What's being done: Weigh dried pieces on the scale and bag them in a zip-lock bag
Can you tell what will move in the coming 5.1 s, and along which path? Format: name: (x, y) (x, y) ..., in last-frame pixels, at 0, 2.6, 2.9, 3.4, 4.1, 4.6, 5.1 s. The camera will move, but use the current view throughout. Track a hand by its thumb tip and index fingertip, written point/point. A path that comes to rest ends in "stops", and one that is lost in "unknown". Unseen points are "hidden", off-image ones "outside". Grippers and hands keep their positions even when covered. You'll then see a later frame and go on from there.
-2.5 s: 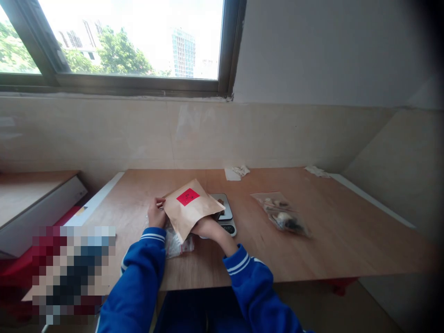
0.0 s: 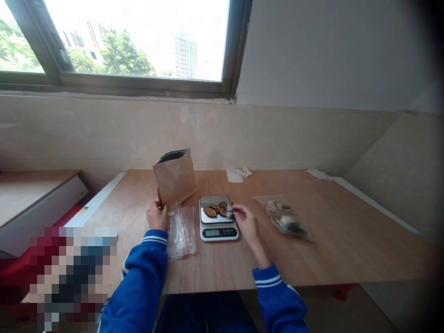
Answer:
brown paper pouch with red label: (176, 179) (191, 206) (189, 202) (189, 201) stops
thin brown dried slice: hidden hidden hidden hidden (231, 213) (250, 223) (233, 220)
right hand: (236, 212)/(232, 207) (190, 211)/(183, 205) (199, 210)/(195, 209) (202, 208)/(200, 210) (240, 214)/(238, 214) (258, 224)/(258, 224) (246, 223)/(243, 221)

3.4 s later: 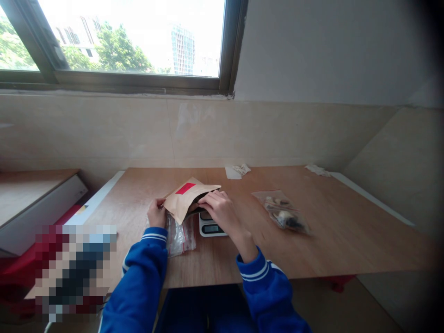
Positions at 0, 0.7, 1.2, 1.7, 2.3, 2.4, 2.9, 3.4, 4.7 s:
brown paper pouch with red label: (187, 198) (189, 196) (189, 195) (190, 196) (188, 193) (187, 189) (172, 174) stops
clear zip-lock bag with red seal: (182, 235) (182, 235) (182, 235) (182, 235) (182, 235) (182, 235) (182, 235) (182, 235) (191, 217)
thin brown dried slice: hidden (229, 209) (248, 218) (231, 215) (215, 213) stops
left hand: (167, 204)/(166, 201) (166, 205)/(166, 202) (167, 205)/(165, 202) (167, 205)/(165, 202) (166, 204)/(165, 201) (165, 204)/(165, 201) (163, 200)/(163, 201) (161, 201)/(155, 196) (187, 229)/(183, 216)
right hand: (201, 205)/(199, 206) (238, 210)/(236, 209) (257, 219)/(256, 220) (244, 219)/(241, 217) (221, 212)/(220, 214) (222, 213)/(219, 213) (234, 216)/(227, 211) (255, 228)/(250, 221) (233, 226)/(228, 222)

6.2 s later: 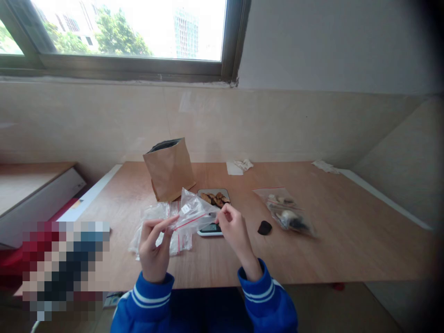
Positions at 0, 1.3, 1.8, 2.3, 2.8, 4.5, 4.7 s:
clear zip-lock bag with red seal: (192, 213) hidden (179, 212) (180, 213) (187, 224) hidden (181, 231)
thin brown dried slice: (211, 213) (211, 213) (210, 213) (209, 213) (197, 209) (183, 235) (182, 228)
small tan dried slice: hidden (219, 199) (181, 210) (179, 212) hidden hidden hidden
right hand: (219, 212)/(220, 221) (222, 198)/(220, 191) (204, 200)/(198, 196) (215, 213)/(207, 213) (205, 212)/(198, 208) (185, 232)/(184, 228) (187, 224)/(190, 222)

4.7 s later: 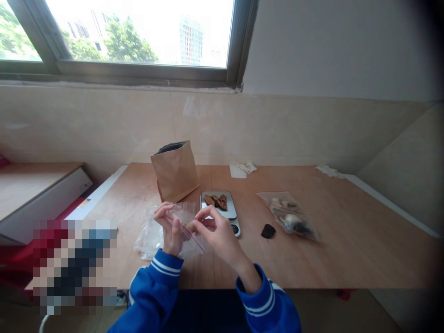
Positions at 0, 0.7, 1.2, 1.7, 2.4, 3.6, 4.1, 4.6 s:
clear zip-lock bag with red seal: (186, 230) (187, 236) (181, 232) (183, 238) (186, 242) (186, 213) (184, 217) (185, 218)
rough brown dried slice: (222, 202) (222, 202) (222, 203) (175, 218) (176, 230) hidden hidden hidden
left hand: (177, 219)/(172, 212) (175, 218)/(167, 209) (159, 217)/(163, 207) (165, 221)/(162, 213) (167, 224)/(166, 215) (169, 211)/(183, 204) (177, 209)/(188, 206) (178, 209)/(190, 205)
right hand: (194, 223)/(196, 222) (186, 232)/(181, 234) (223, 206)/(219, 196) (179, 222)/(175, 217) (182, 223)/(172, 226) (199, 196)/(194, 198) (212, 197)/(209, 189) (211, 201)/(206, 193)

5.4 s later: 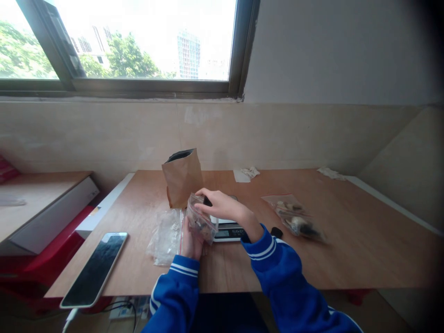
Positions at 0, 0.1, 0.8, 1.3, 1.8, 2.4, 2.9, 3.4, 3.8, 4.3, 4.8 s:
clear zip-lock bag with red seal: (201, 219) (201, 219) (199, 215) (217, 230) (234, 242) (228, 247) (230, 246) (233, 246) (232, 247) stops
bunch of brown dried slices: (207, 201) (204, 199) (199, 217) (218, 233) (238, 249) (232, 252) (235, 251) (239, 251) (238, 251) stops
left hand: (189, 215)/(199, 208) (189, 215)/(199, 208) (190, 214)/(199, 208) (204, 235)/(204, 226) (212, 236)/(214, 230) (208, 229)/(205, 221) (207, 235)/(207, 233) (209, 235)/(207, 234) (208, 235)/(206, 234) (212, 238)/(209, 232) (212, 239)/(209, 237)
right hand: (200, 207)/(195, 197) (202, 202)/(196, 193) (209, 215)/(212, 198) (239, 218)/(236, 217) (253, 227)/(250, 216) (248, 234)/(242, 234) (255, 233)/(246, 230) (261, 232)/(250, 231) (259, 232)/(250, 232) (256, 235)/(247, 231) (252, 237)/(248, 234)

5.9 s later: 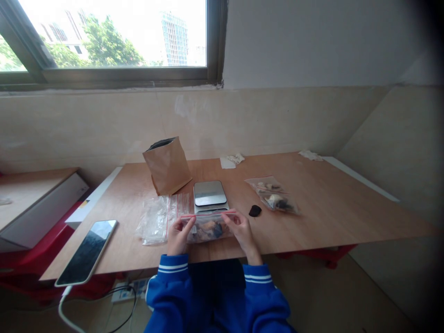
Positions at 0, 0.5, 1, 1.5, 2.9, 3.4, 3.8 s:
left hand: (195, 219)/(195, 218) (196, 219)/(197, 216) (200, 223)/(201, 223) (198, 221)/(197, 219) (206, 226)/(205, 224) (204, 223)/(203, 225) (201, 221)/(200, 223)
right hand: (224, 216)/(222, 215) (224, 215)/(222, 214) (222, 216)/(220, 215) (221, 216)/(220, 217) (219, 220)/(218, 222) (218, 218)/(215, 215) (214, 217)/(213, 219)

